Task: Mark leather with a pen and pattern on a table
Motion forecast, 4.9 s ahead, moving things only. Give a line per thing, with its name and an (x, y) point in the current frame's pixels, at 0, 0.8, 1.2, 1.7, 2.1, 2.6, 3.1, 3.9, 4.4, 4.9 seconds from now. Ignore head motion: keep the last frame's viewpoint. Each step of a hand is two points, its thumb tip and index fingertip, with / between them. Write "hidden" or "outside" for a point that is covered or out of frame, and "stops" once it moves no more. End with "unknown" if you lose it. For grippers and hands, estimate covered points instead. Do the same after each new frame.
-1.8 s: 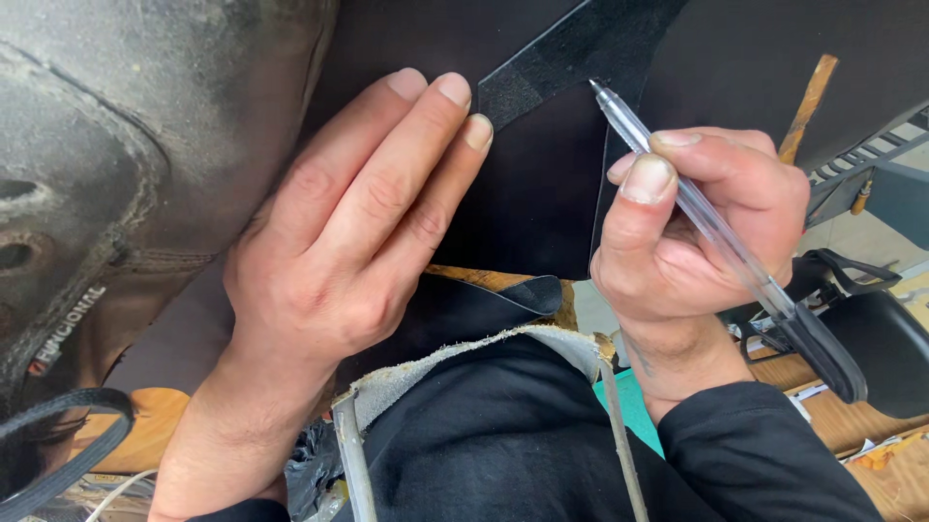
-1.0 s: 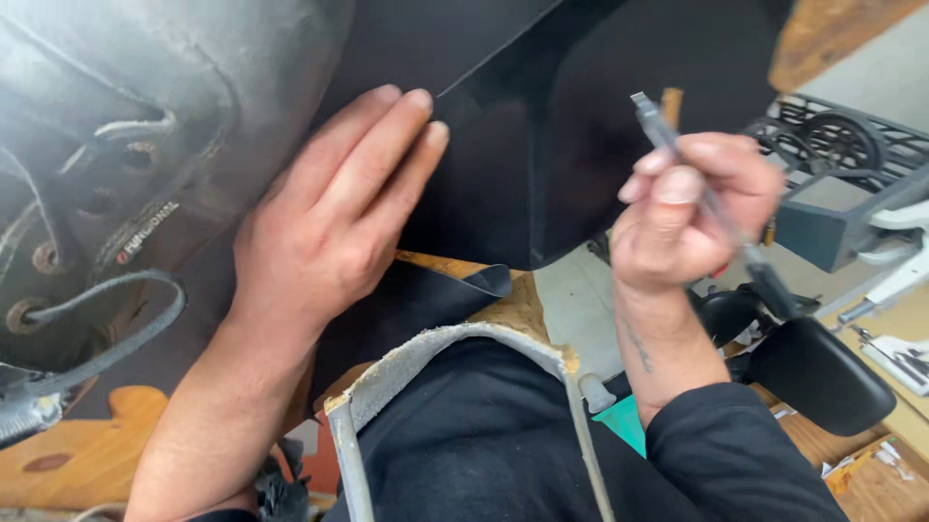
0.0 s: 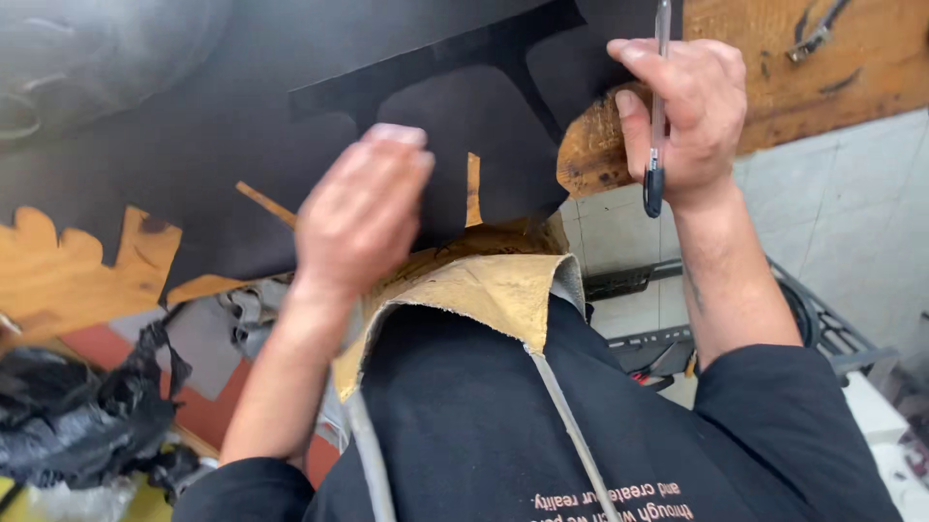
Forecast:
clear ballpoint pen with black cap: (659, 101) (675, 72) (694, 68) (779, 31) outside outside outside outside outside outside
left hand: (392, 193)/(423, 158) (448, 201)/(451, 167) (475, 164)/(473, 118) (597, 124)/(581, 47) (593, 112)/(584, 46) (589, 108)/(582, 42) (588, 101)/(580, 37) (582, 96)/(583, 35) stops
right hand: (625, 88)/(628, 58) (651, 55)/(650, 24) (667, 53)/(666, 22) (691, 19)/(667, 4) outside outside outside outside outside outside

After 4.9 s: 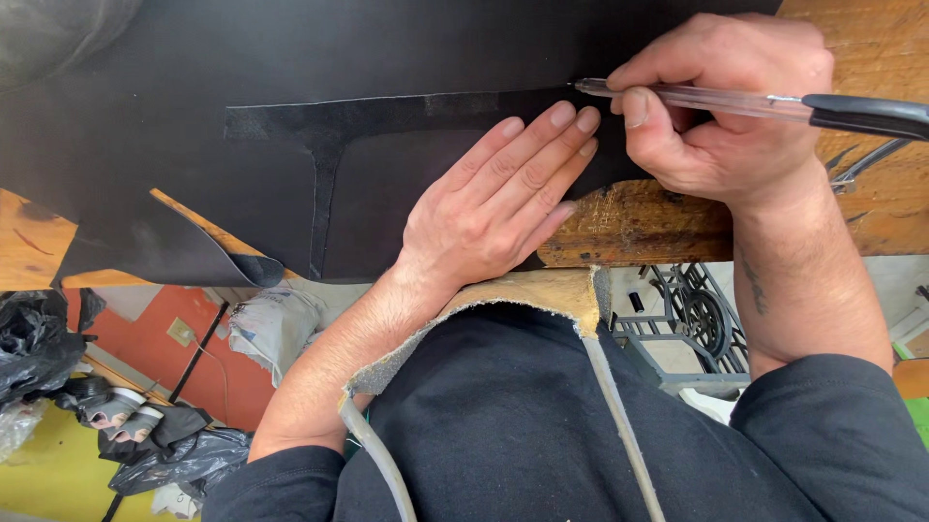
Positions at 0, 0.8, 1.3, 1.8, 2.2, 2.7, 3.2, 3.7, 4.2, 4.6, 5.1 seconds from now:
clear ballpoint pen with black cap: (755, 104) (781, 99) (793, 108) (815, 109) (806, 115) (804, 119) (801, 118) (754, 31) (642, 64) (443, 122) (428, 89)
black two-legged pattern piece: (418, 113) (420, 113) (424, 113) (426, 113) (428, 114) (427, 114) (425, 116) (436, 108) (382, 135) (371, 115) (369, 112)
left hand: (574, 208)/(594, 134) (572, 206)/(596, 133) (571, 199)/(596, 135) (568, 197)/(595, 136) (566, 196)/(593, 135) (565, 194)/(593, 137) (564, 194)/(593, 138) (560, 194)/(592, 142) (416, 234)/(379, 160) (410, 215)/(356, 121) (413, 209)/(354, 119)
right hand: (625, 76)/(621, 78) (641, 73)/(633, 78) (655, 75)/(642, 78) (680, 72)/(666, 79) (668, 80)/(650, 84) (661, 98)/(646, 104) (656, 108)/(641, 111) (796, 37)/(769, 29) unknown

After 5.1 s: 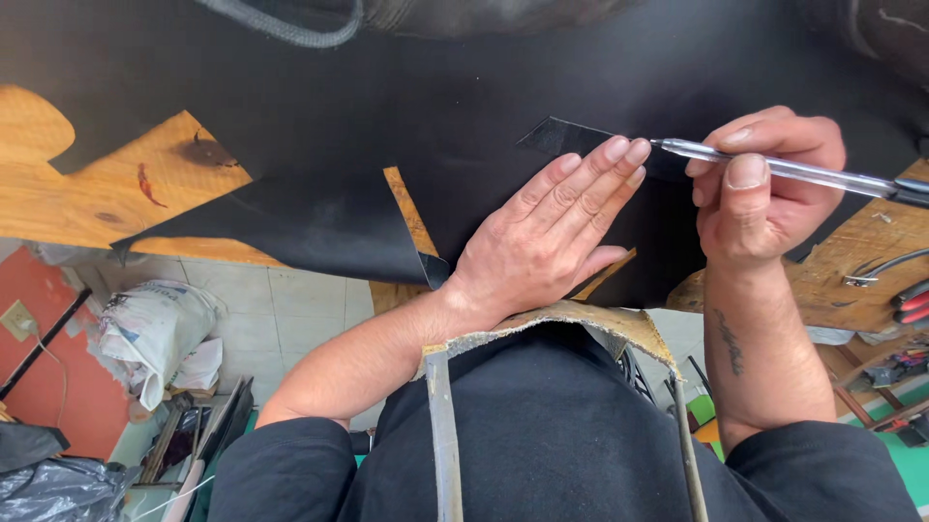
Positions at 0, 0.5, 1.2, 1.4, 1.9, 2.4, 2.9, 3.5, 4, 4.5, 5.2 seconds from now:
clear ballpoint pen with black cap: (806, 173) (775, 176) (692, 167) (699, 171) (680, 187) (701, 171) (875, 285) (771, 335) (788, 374) (770, 367) (548, 328)
black two-legged pattern piece: (665, 162) (593, 140) (564, 128) (562, 127) (564, 129) (560, 131) (664, 180) (616, 260) (548, 271) outside hidden
left hand: (636, 245)/(643, 163) (631, 240)/(639, 163) (616, 239)/(627, 195) (617, 236)/(630, 190) (604, 234)/(634, 194) (621, 246)/(623, 190) (617, 245)/(639, 188) (570, 281)/(610, 277) (554, 326)/(568, 329) (39, 172)/outside (399, 359)/(393, 345)
right hand: (745, 157)/(743, 142) (703, 158)/(702, 142) (573, 139)/(578, 132) (578, 135)/(580, 131) (567, 148)/(569, 145) (588, 133)/(589, 126) (852, 254)/(853, 219) (749, 311)/(772, 302) (781, 355)/(799, 343) (755, 340)/(748, 314) (526, 250)/(535, 253)

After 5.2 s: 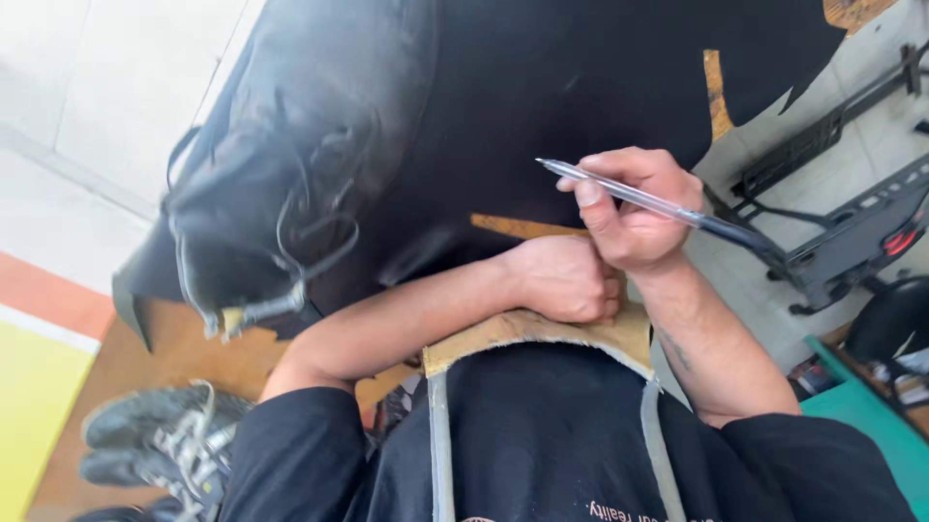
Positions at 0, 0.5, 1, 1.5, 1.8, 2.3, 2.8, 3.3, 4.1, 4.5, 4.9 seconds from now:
clear ballpoint pen with black cap: (660, 207) (621, 179) (607, 177) (615, 172) (629, 172) (643, 184) (802, 274) outside outside outside outside
left hand: (615, 311)/(602, 305) (601, 297)/(575, 315) (593, 302)/(573, 322) (584, 305)/(570, 322) (578, 301)/(567, 317) (597, 300)/(572, 307) (625, 328)/(591, 301) (650, 266)/(601, 273) (529, 236)/(526, 211) stops
right hand: (579, 179)/(592, 171) (544, 145)/(552, 140) (539, 137)/(542, 136) (551, 127)/(555, 123) (573, 118)/(579, 116) (590, 136)/(595, 132) (764, 236)/(762, 221) outside outside outside outside

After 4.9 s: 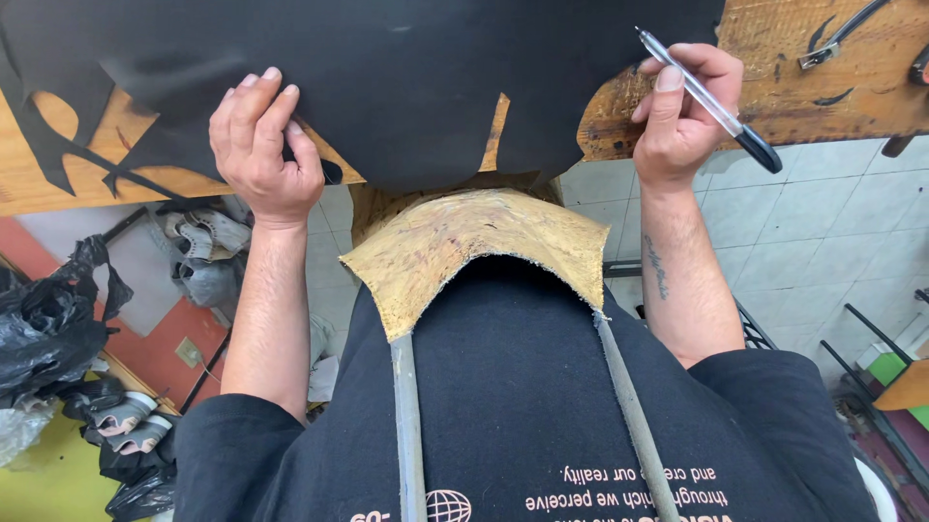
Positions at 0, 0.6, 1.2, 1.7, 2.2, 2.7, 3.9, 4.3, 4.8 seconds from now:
clear ballpoint pen with black cap: (708, 100) (776, 62) (687, 41) (690, 66) (693, 92) (696, 119) (721, 112) outside outside
left hand: (285, 119)/(294, 90) (327, 141)/(333, 118) (575, 168)/(583, 130) (579, 172)/(584, 135) (580, 174)/(584, 136) (578, 174)/(583, 134) (579, 170)/(585, 133) (595, 173)/(603, 147) (625, 191)/(629, 173)
right hand: (677, 71)/(679, 56) (717, 64)/(708, 60) (627, 68)/(619, 76) unknown

